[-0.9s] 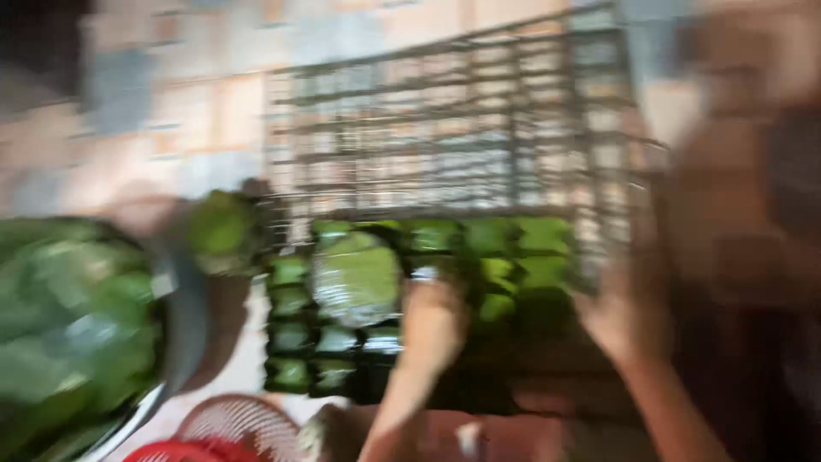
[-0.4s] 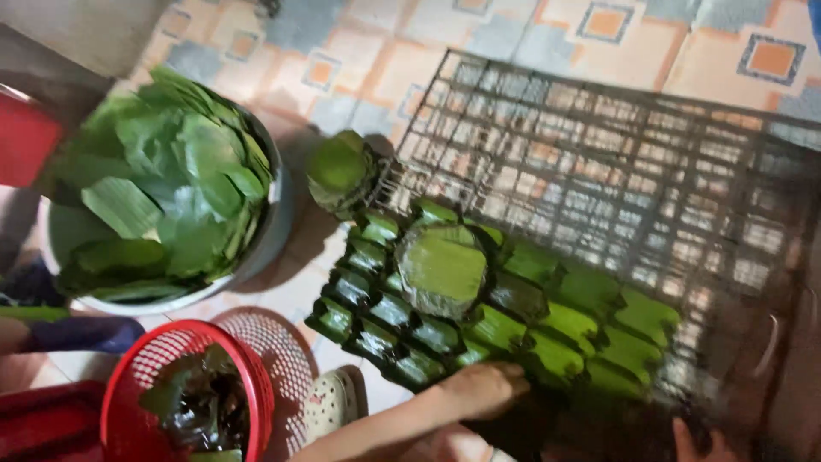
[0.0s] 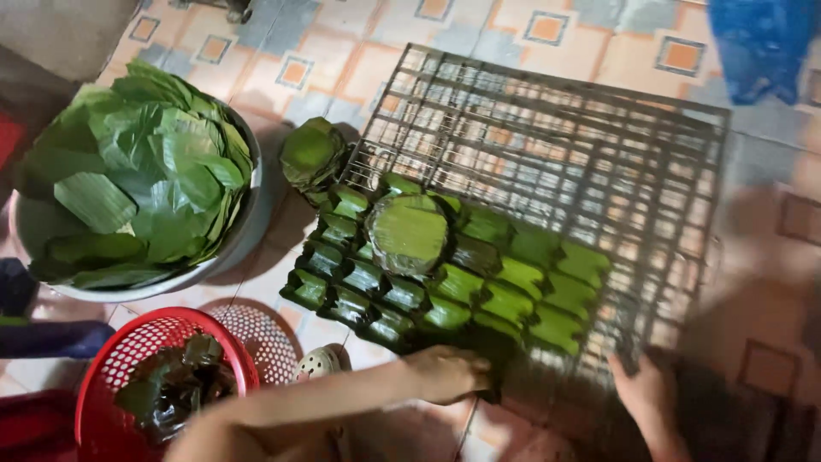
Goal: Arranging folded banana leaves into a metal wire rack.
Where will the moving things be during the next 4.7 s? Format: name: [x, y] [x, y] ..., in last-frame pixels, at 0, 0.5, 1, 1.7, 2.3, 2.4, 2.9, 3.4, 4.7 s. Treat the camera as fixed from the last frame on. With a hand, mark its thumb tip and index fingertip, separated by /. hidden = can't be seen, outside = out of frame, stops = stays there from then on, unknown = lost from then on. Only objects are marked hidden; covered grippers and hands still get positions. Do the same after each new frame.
green banana leaf piece: [409, 231] [409, 231] [409, 228] [532, 363] [532, 356] [544, 360] [541, 353] [550, 366] [550, 366]
green banana leaf piece: hidden hidden hidden [421, 233] [421, 233] [421, 233] [421, 233] [425, 229] [524, 390]
left hand: [466, 388]/[480, 388] [354, 316]/[363, 296] [414, 239]/[418, 197] [522, 361]/[524, 334] [552, 381]/[564, 362] [522, 377]/[538, 357] [519, 364]/[524, 361] [430, 251]/[395, 218] [556, 418]/[563, 408]
right hand: [611, 356]/[629, 357] [632, 365]/[649, 352] [579, 393]/[582, 365] [556, 363]/[563, 368] [567, 375]/[566, 376] [565, 376]/[562, 370] [551, 374]/[529, 369] [568, 384]/[532, 371] [558, 420]/[564, 417]

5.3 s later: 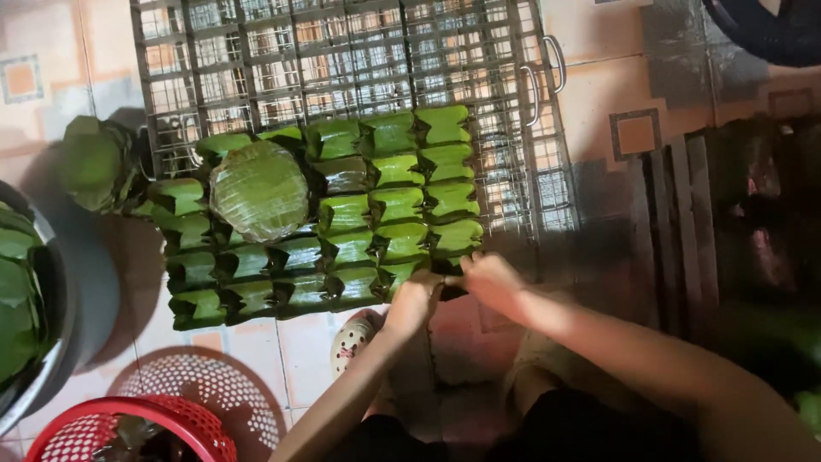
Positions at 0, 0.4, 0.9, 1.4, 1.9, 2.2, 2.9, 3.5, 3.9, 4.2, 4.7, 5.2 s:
green banana leaf piece: [259, 190] [259, 190] [259, 192] [463, 166] [458, 120] [484, 120] [469, 115] [496, 111] stops
green banana leaf piece: hidden hidden hidden [248, 202] [248, 202] [248, 202] [248, 202] [264, 183] [265, 174] [262, 180] [473, 181] [465, 165]
left hand: [439, 289]/[439, 282] [407, 256]/[399, 263] [254, 202]/[233, 164] [447, 179]/[450, 163] [496, 129]/[504, 109] [480, 126]/[485, 100] [449, 139]/[455, 130] [272, 197]/[221, 177] [271, 189]/[215, 173] [283, 191]/[262, 181] [459, 189]/[463, 166] [515, 176]/[519, 155]
right hand: [472, 282]/[447, 279] [465, 281]/[441, 278] [470, 280]/[447, 277] [483, 147]/[490, 138] [496, 117]/[497, 112] [511, 123]/[498, 118] [491, 125]/[465, 135] [499, 155]/[474, 149] [461, 247]/[444, 240] [455, 244]/[438, 232] [497, 159]/[503, 154] [513, 163]/[512, 155]

